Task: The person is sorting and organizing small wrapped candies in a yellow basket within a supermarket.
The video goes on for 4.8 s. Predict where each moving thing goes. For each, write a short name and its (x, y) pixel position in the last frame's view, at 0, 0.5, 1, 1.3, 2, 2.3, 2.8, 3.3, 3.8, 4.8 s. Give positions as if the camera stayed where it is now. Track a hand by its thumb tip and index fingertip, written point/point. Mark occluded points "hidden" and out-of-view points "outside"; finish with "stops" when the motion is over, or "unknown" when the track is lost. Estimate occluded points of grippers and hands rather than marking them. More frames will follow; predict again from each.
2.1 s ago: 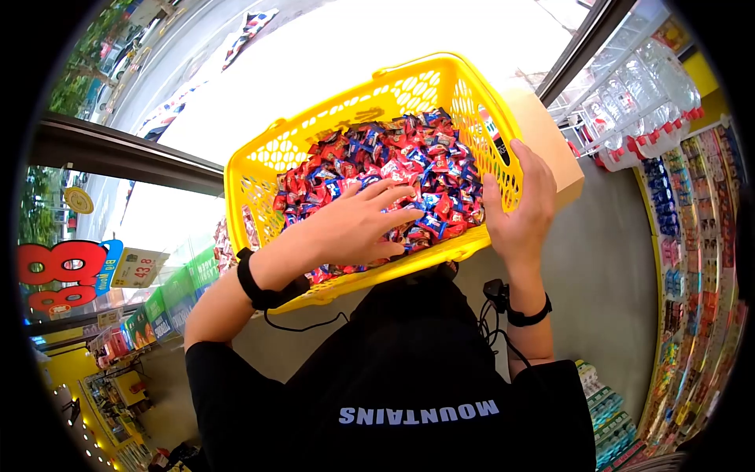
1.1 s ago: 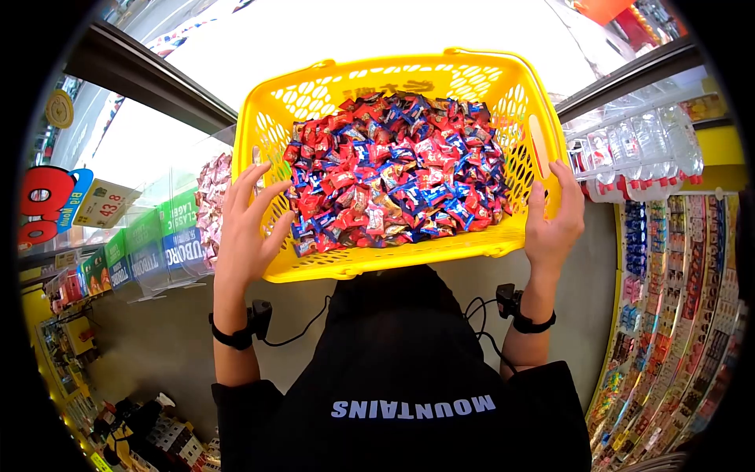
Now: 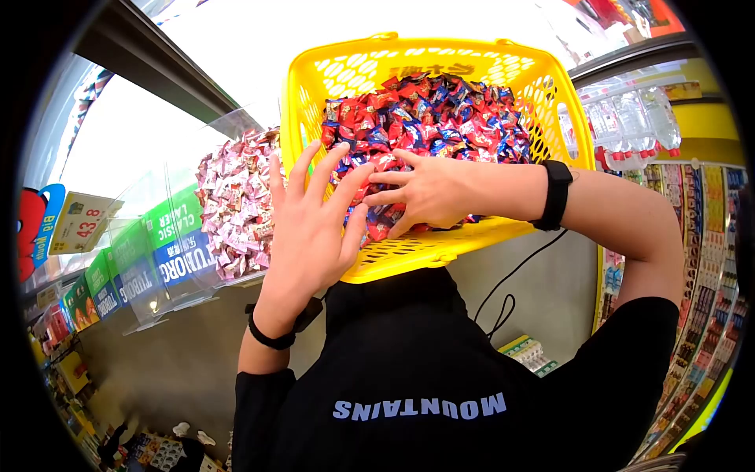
right hand: (422, 236)/(390, 238) (457, 175)/(420, 159) (460, 151)/(432, 145) (468, 163)/(438, 151) (499, 206)/(474, 204) (464, 146)/(447, 107) (426, 195)/(398, 147) (427, 226)/(380, 185) (445, 118)/(429, 83) (430, 205)/(379, 164)

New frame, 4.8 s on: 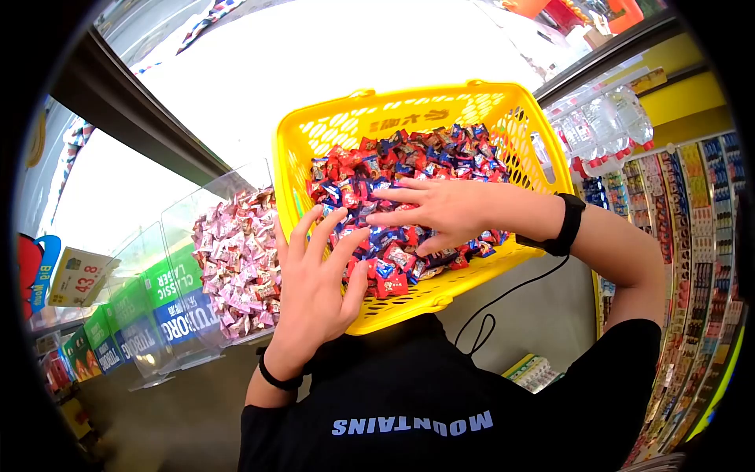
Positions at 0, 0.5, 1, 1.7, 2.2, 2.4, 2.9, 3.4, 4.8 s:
small pink wrapped candy: hidden hidden hidden hidden hidden hidden (424, 285) (481, 350) (231, 306)
left hand: (360, 267)/(361, 235) (357, 266)/(363, 233) (358, 267)/(364, 232) (363, 268)/(361, 237) (359, 269)/(364, 234) (360, 270)/(366, 234) (400, 295)/(415, 261) (466, 353)/(472, 354) (229, 309)/(222, 309)
right hand: (421, 254)/(369, 221) (416, 216)/(376, 188) (431, 176)/(411, 148) (456, 174)/(438, 156) (456, 180)/(434, 148) (469, 188)/(443, 139) (452, 345)/(427, 299) (482, 372)/(488, 351) (308, 384)/(297, 366)

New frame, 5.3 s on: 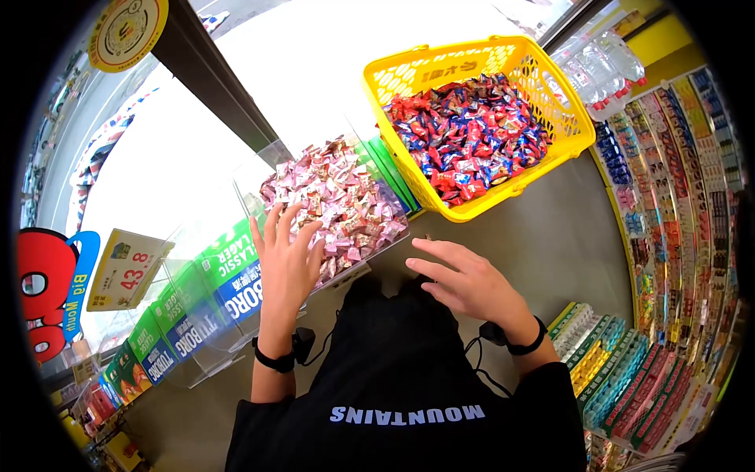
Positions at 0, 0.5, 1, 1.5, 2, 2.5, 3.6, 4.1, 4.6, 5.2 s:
small pink wrapped candy: hidden hidden hidden hidden hidden hidden (517, 134) (550, 148) (562, 171) (557, 197)
left hand: (319, 241)/(317, 226) (459, 225)/(464, 185) (518, 203)/(521, 166) (487, 170)/(486, 142) (482, 168)/(480, 140) (479, 169)/(474, 141) (474, 163)/(470, 139) (510, 173)/(510, 143) (545, 177)/(558, 159) (550, 208)/(549, 185)
right hand: (428, 288)/(411, 261) (517, 258)/(524, 228) (553, 221)/(564, 186) (523, 127)/(509, 100) (476, 105)/(466, 87) (478, 105)/(467, 98) (520, 133)/(515, 125) (553, 156)/(553, 142) (568, 176)/(572, 160) (565, 195)/(568, 188)

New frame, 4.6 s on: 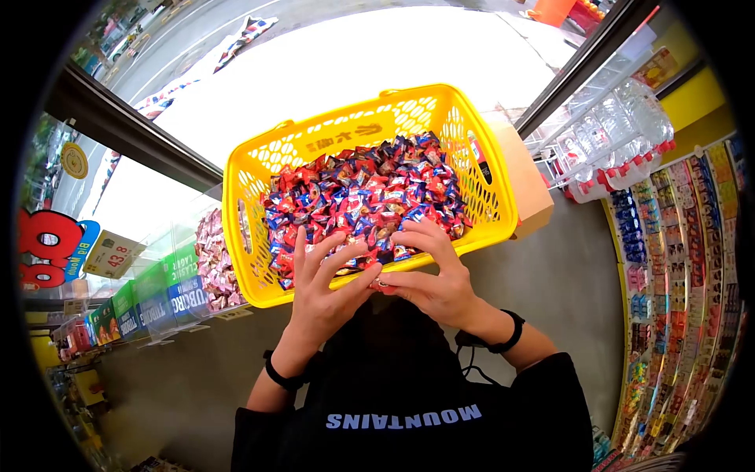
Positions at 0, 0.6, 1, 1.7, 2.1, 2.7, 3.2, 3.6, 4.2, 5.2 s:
small pink wrapped candy: (380, 284) (354, 315) (253, 326) (208, 300) hidden hidden hidden hidden hidden hidden
left hand: (369, 284)/(376, 269) (356, 322)/(349, 299) (258, 332)/(244, 317) (212, 310)/(200, 292) (212, 302)/(197, 277) (284, 304)/(272, 267) (333, 285)/(316, 253) (318, 271)/(303, 237) (314, 270)/(300, 239) (358, 293)/(353, 273)
right hand: (387, 292)/(384, 276) (371, 315)/(364, 310) (268, 325)/(259, 324) (245, 274)/(236, 267) (244, 275)/(233, 263) (316, 284)/(315, 263) (369, 293)/(357, 270) (375, 222)/(369, 196) (393, 165)/(392, 161) (373, 285)/(367, 272)

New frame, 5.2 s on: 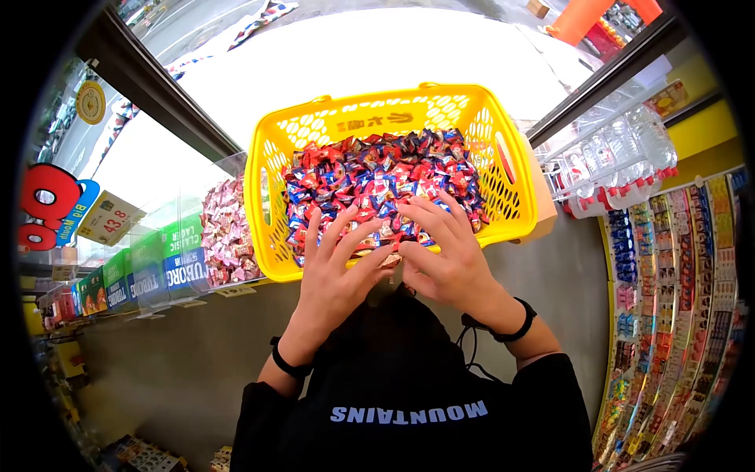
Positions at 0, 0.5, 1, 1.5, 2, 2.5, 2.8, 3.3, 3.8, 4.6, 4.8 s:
small pink wrapped candy: (390, 260) (401, 270) (334, 281) (239, 261) hidden hidden hidden hidden hidden hidden hidden
left hand: (387, 273)/(389, 250) (403, 279)/(396, 259) (336, 291)/(324, 272) (240, 269)/(231, 256) (238, 259)/(224, 235) (343, 246)/(346, 220) (351, 238)/(348, 214) stops
right hand: (407, 265)/(405, 250) (420, 270)/(413, 261) (365, 279)/(353, 270) (328, 238)/(316, 225) (328, 241)/(319, 228) (406, 224)/(413, 208) (393, 241)/(398, 227) (387, 174)/(385, 166) (407, 199)/(391, 180) (389, 240)/(392, 231) (388, 237)/(390, 223)

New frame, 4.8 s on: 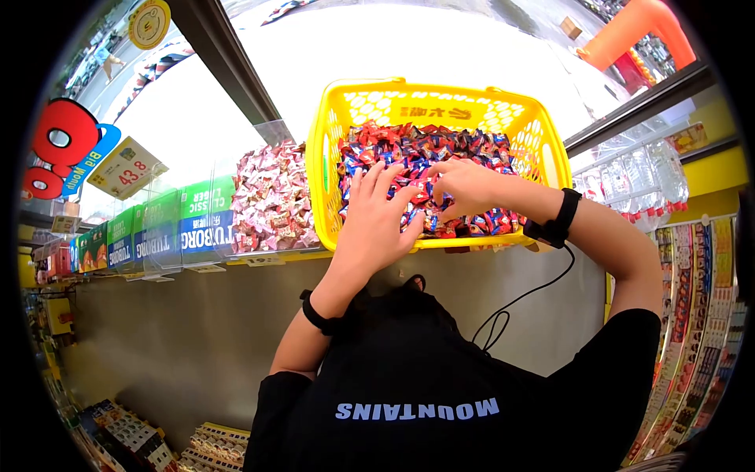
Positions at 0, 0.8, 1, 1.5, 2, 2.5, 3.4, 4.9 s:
small brownish wrapped candy: hidden hidden hidden hidden hidden hidden (433, 175) (434, 215)
left hand: (417, 215)/(415, 193) (419, 216)/(412, 191) (418, 215)/(412, 191) (415, 210)/(402, 185) (421, 222)/(422, 207) (419, 216)/(419, 209) (411, 206)/(408, 194) (424, 218)/(425, 206)
right hand: (444, 223)/(445, 210) (457, 206)/(436, 183) (454, 206)/(428, 185) (446, 211)/(417, 193) (440, 248)/(427, 225) (432, 223)/(433, 203) (446, 181)/(432, 173) (443, 221)/(447, 212)

